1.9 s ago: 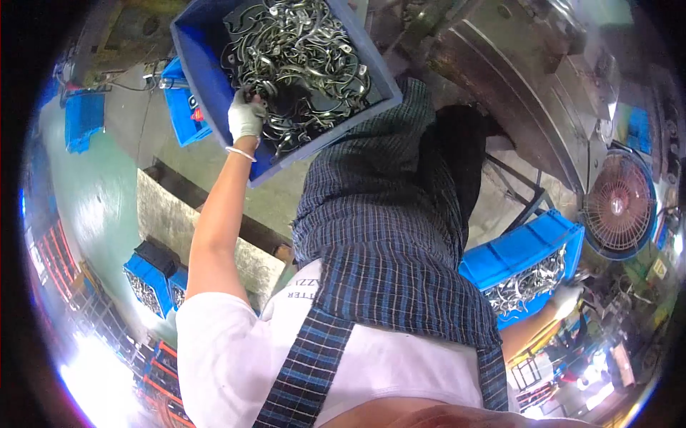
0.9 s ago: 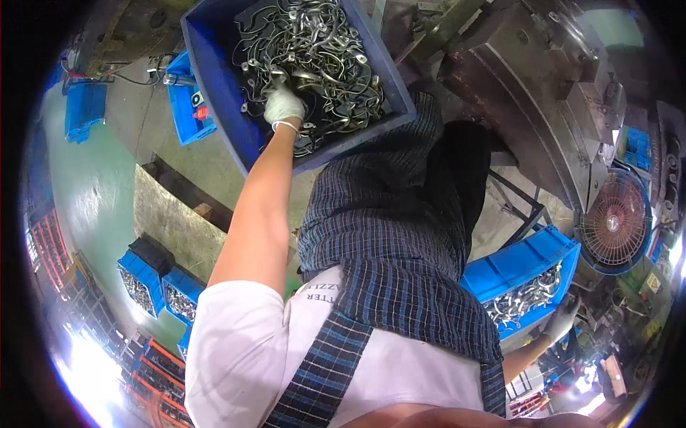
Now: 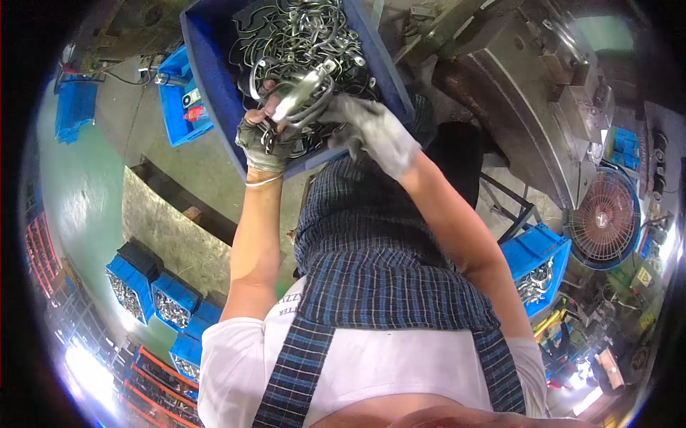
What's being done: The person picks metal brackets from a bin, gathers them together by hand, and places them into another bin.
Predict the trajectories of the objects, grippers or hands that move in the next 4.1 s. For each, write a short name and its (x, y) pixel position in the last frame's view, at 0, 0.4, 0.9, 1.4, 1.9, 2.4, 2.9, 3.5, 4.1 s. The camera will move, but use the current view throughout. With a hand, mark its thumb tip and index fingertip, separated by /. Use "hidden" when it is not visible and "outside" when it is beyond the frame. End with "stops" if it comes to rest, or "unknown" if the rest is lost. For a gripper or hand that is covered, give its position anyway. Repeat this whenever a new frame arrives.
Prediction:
bunch of curved metal brackets: (295, 96) (318, 94) (302, 100) (353, 87) (487, 109) (491, 149) (472, 142) (461, 146) (501, 137)
bunch of curved metal brackets: hidden hidden (415, 81) (604, 170) (599, 167) (529, 155) (530, 197) (577, 162) (536, 195)
left hand: (257, 115)/(270, 86) (312, 110)/(315, 88) (312, 106)/(312, 105) (347, 103)/(349, 102) (485, 144)/(474, 126) (478, 182)/(481, 176) (469, 173)/(470, 164) (460, 165)/(455, 160) (503, 149)/(487, 137)
right hand: (344, 110)/(332, 105) (326, 76)/(327, 81) (422, 101)/(408, 117) (596, 179)/(582, 174) (584, 170)/(585, 169) (519, 164)/(506, 147) (533, 203)/(528, 184) (573, 167)/(580, 158) (550, 197)/(554, 169)

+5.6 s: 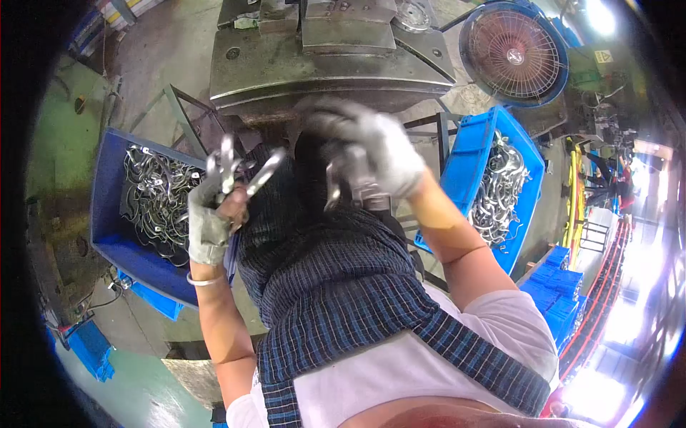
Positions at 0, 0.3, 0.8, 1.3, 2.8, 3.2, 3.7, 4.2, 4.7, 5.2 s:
bunch of curved metal brackets: (240, 173) (238, 163) (239, 174) (235, 170) (240, 185) (240, 172) (228, 187) (214, 187) (218, 180) (242, 188)
bunch of curved metal brackets: (345, 180) (337, 163) (380, 68) (368, 82) (391, 93) (324, 181) (343, 176) (369, 89) (373, 78) (542, 160)
left hand: (245, 188)/(242, 185) (249, 173)/(256, 169) (235, 189)/(235, 182) (227, 193)/(230, 184) (219, 182)/(234, 188) (253, 187)/(241, 181) (223, 180)/(228, 179) (214, 187)/(221, 188) (203, 187)/(216, 189) (223, 182)/(229, 184)
right hand: (342, 158)/(324, 127) (354, 153)/(343, 138) (384, 67)/(390, 49) (374, 97)/(372, 73) (395, 85)/(403, 66) (315, 161)/(305, 161) (337, 158)/(331, 145) (377, 68)/(376, 58) (375, 73)/(385, 55) (535, 164)/(541, 164)

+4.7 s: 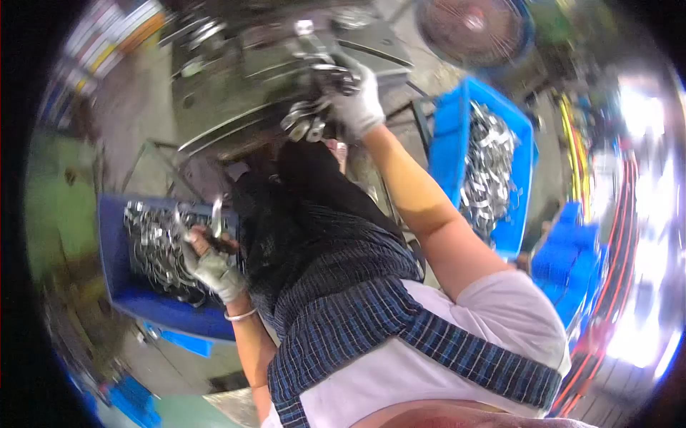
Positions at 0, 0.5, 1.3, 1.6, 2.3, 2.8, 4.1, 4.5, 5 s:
bunch of curved metal brackets: (202, 223) (226, 224) (292, 171) (292, 167) (206, 233) (221, 213) hidden hidden hidden
bunch of curved metal brackets: (319, 88) (524, 121) hidden hidden hidden hidden hidden hidden hidden
bunch of curved metal brackets: hidden hidden hidden hidden (316, 60) (318, 55) (323, 67) (342, 85) (286, 193)
left hand: (189, 233)/(202, 231) (207, 224)/(215, 223) (294, 164)/(286, 138) (310, 197)/(307, 204) (222, 247)/(221, 243) (230, 233)/(232, 236) (210, 247)/(203, 232) (214, 263)/(216, 265) (186, 281)/(190, 280)
right hand: (319, 83)/(326, 62) (517, 128)/(524, 126) (300, 185)/(300, 176) (308, 166)/(302, 170) (312, 70)/(319, 79) (308, 76)/(314, 74) (323, 65)/(321, 51) (349, 80)/(346, 63) (267, 184)/(253, 172)

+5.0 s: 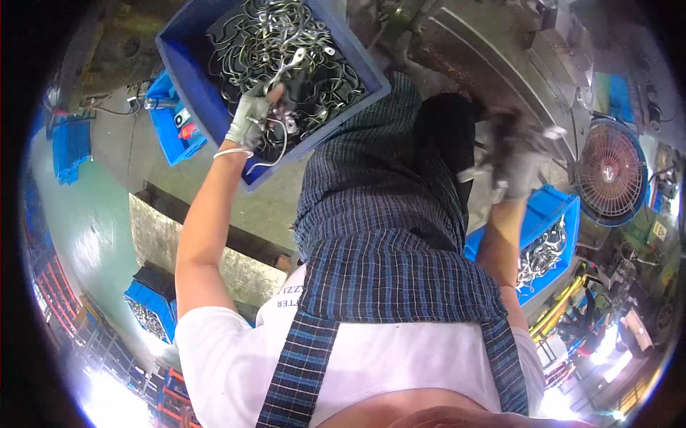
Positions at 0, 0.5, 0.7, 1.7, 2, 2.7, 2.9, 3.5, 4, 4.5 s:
bunch of curved metal brackets: (512, 148) (344, 103) (356, 87) (564, 110) (561, 142) (562, 114) (564, 115) (531, 145) (562, 136) (566, 116)
handful of curved metal brackets: (281, 98) (316, 81) (317, 86) (385, 59) (405, 70) (371, 54) (343, 53) (374, 54) hidden hidden
left hand: (282, 85)/(284, 89) (324, 86)/(322, 79) (320, 87)/(319, 82) (368, 54)/(374, 39) (393, 65)/(399, 47) (364, 64)/(361, 64) (342, 62)/(337, 59) (389, 62)/(386, 64) (322, 107)/(323, 82) (328, 100)/(322, 97)
right hand: (511, 127)/(506, 107) (334, 91)/(328, 85) (342, 85)/(338, 76) (564, 111)/(574, 106) (557, 134)/(568, 117) (566, 114)/(580, 109) (567, 113)/(578, 109) (557, 132)/(556, 105) (567, 133)/(576, 127) (579, 111)/(581, 105)

